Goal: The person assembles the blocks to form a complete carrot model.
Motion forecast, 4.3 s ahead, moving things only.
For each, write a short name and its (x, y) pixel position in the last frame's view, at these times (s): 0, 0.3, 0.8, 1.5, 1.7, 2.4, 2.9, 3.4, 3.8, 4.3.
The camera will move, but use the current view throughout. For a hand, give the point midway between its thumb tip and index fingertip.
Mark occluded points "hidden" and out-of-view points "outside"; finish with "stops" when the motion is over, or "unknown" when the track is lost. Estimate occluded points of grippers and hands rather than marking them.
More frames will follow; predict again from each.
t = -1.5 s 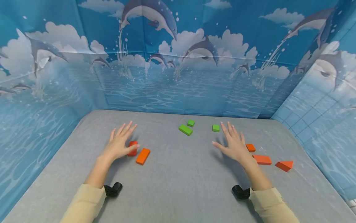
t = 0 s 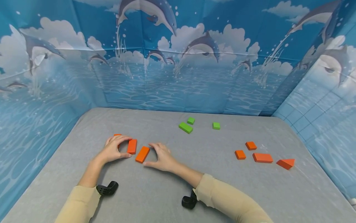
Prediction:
orange rectangular block: (142, 154) (142, 154) (143, 154) (176, 151) (190, 152) (205, 156) stops
red-orange rectangular block: (132, 146) (132, 146) (132, 146) (132, 146) (132, 146) (132, 146) (132, 146) (148, 145) (172, 147) (190, 151)
left hand: (137, 147) (137, 147) (138, 147) (137, 147) (138, 147) (138, 147) (138, 147) (154, 146) (177, 147) (196, 151)
right hand: (151, 153) (149, 155) (149, 155) (183, 151) (196, 152) (212, 155) (212, 155) stops

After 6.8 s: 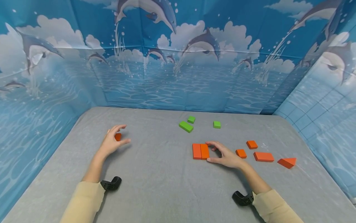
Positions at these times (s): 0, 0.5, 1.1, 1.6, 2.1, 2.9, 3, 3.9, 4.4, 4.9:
orange rectangular block: (118, 138) (118, 138) (116, 140) (139, 136) (171, 139) (189, 149) stops
left hand: (134, 133) (121, 138) (121, 141) (143, 136) (176, 141) (194, 151) (194, 151) (195, 149) stops

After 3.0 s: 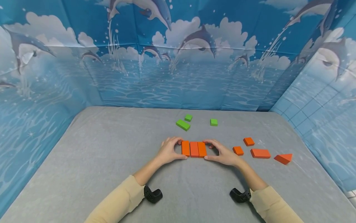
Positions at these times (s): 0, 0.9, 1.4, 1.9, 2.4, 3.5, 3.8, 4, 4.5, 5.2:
small orange square block: (238, 151) (238, 151) (238, 151) (238, 151) (238, 151) (204, 155) (195, 159) (193, 160) stops
right hand: (209, 149) (209, 149) (211, 147) (241, 145) (245, 151) (212, 155) (201, 159) (199, 160) stops

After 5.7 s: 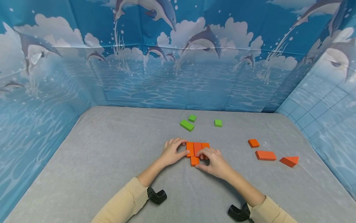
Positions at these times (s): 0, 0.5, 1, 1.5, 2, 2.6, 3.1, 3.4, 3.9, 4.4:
small orange square block: (254, 143) (254, 143) (254, 143) (254, 143) (253, 143) (235, 140) (210, 153) (205, 159) (204, 162) (203, 162)
right hand: (201, 162) (207, 156) (254, 138) (261, 142) (260, 142) (242, 141) (217, 154) (213, 161) (211, 163) (211, 164)

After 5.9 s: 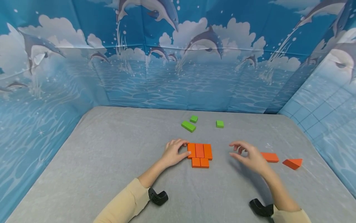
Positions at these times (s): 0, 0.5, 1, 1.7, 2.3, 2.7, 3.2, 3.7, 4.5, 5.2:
red-orange rectangular block: (270, 157) (270, 157) (268, 157) (239, 153) (208, 167) (203, 172) stops
right hand: (235, 151) (273, 153) (276, 157) (248, 155) (217, 168) (212, 173) (211, 174) (210, 174) (213, 168) (288, 153)

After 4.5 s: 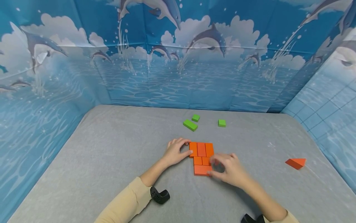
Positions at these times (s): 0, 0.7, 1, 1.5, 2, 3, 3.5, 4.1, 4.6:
orange triangular block: (296, 163) (296, 163) (296, 163) (296, 163) (276, 155) (212, 176) (204, 179) stops
right hand: (215, 167) (291, 154) (300, 162) (301, 163) (284, 155) (217, 177) (210, 182) (210, 181) (210, 179)

